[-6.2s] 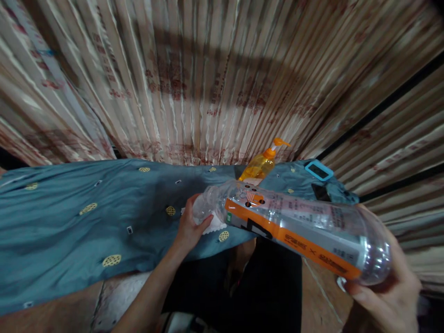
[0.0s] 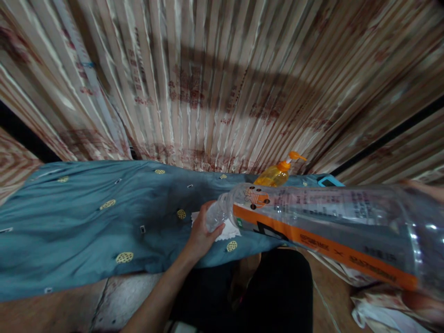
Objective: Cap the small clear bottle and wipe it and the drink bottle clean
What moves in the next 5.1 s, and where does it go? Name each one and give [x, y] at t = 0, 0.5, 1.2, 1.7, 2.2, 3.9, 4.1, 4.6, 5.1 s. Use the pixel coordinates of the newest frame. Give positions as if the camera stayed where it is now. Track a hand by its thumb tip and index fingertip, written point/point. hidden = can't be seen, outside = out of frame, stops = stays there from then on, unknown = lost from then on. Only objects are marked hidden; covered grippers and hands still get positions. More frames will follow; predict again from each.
large clear drink bottle with orange label: hidden hidden [268, 240] [244, 266] [169, 270] [168, 187] stops
black bottle cap: hidden hidden hidden [261, 222] [261, 222] [261, 222] [261, 222] [263, 223] [252, 201]
left hand: [222, 224]/[215, 204] [222, 223]/[215, 204] [222, 222]/[210, 197] [204, 245]/[186, 213] unknown

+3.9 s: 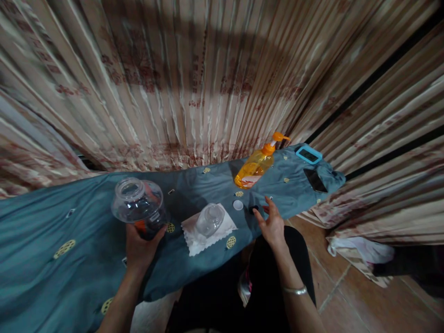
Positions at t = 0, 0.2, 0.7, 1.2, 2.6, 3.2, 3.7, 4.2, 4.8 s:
black bottle cap: [255, 210] [255, 210] [256, 211] [246, 206] [216, 215] [220, 213] [217, 212] stops
left hand: [165, 224]/[143, 217] [165, 224]/[143, 216] [165, 225]/[145, 217] [157, 243]/[118, 229] [214, 234]/[205, 212] [218, 231]/[207, 209] [216, 231]/[208, 210] stops
right hand: [254, 209]/[264, 197] [249, 208]/[259, 195] [250, 209]/[253, 205] [243, 211]/[243, 198] [219, 221]/[216, 216] [220, 220]/[218, 214] [214, 219]/[220, 210] [225, 214]/[214, 211] [207, 222]/[216, 205]

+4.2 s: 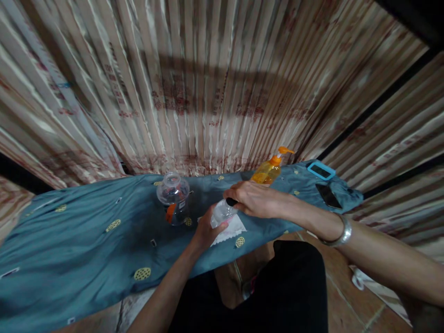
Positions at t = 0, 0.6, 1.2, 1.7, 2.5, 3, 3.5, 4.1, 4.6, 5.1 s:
left hand: [226, 223]/[221, 205] [227, 222]/[221, 205] [228, 222]/[221, 205] [228, 222]/[221, 205] [229, 222]/[221, 206] [229, 223]/[221, 205] [229, 223]/[220, 205] [228, 222]/[218, 203] [207, 240]/[197, 220] [186, 213]/[159, 200]
right hand: [237, 204]/[228, 202] [223, 209]/[230, 199] [224, 205]/[231, 202] [227, 209]/[226, 199] [232, 209]/[226, 202] [228, 208]/[233, 203] [225, 208]/[230, 204] [231, 204]/[232, 191] [246, 214]/[253, 203] [246, 210]/[248, 208]

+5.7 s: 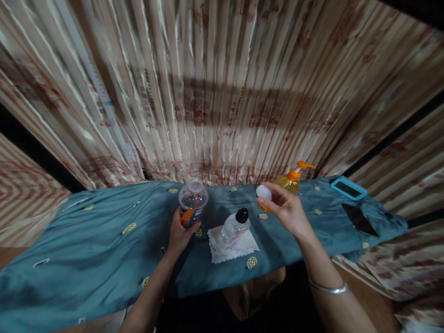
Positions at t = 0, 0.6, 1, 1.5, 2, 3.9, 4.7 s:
large clear drink bottle with orange label: [192, 203] [202, 204] [208, 206] [209, 207] [210, 207] [201, 201] [203, 200]
white bottle cap: [264, 193] [244, 191] [228, 189] hidden hidden [200, 181] [203, 181]
left hand: [200, 221]/[185, 208] [202, 222]/[190, 205] [204, 222]/[194, 204] [205, 223]/[196, 204] [206, 223]/[196, 205] [211, 218]/[197, 204] [212, 218]/[197, 201]
right hand: [258, 200]/[259, 187] [230, 193]/[223, 187] [228, 198]/[224, 182] [231, 200]/[220, 194] [218, 191]/[232, 199] [197, 189]/[203, 180] [200, 189]/[206, 179]

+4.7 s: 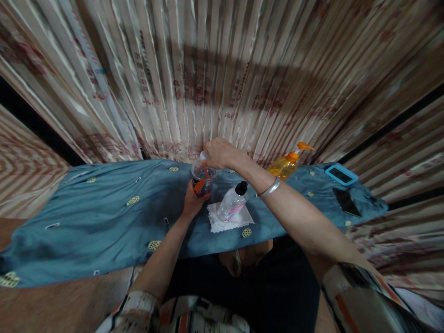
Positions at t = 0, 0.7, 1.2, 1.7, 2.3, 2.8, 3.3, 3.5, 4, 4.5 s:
right hand: [202, 163]/[207, 155] [243, 157]/[239, 161] [251, 206]/[254, 197] [280, 201]/[289, 195] [272, 213]/[278, 208] [247, 243]/[255, 228] [247, 219]/[264, 198] [248, 205]/[265, 181] [259, 229]/[271, 211] [257, 228]/[268, 210]

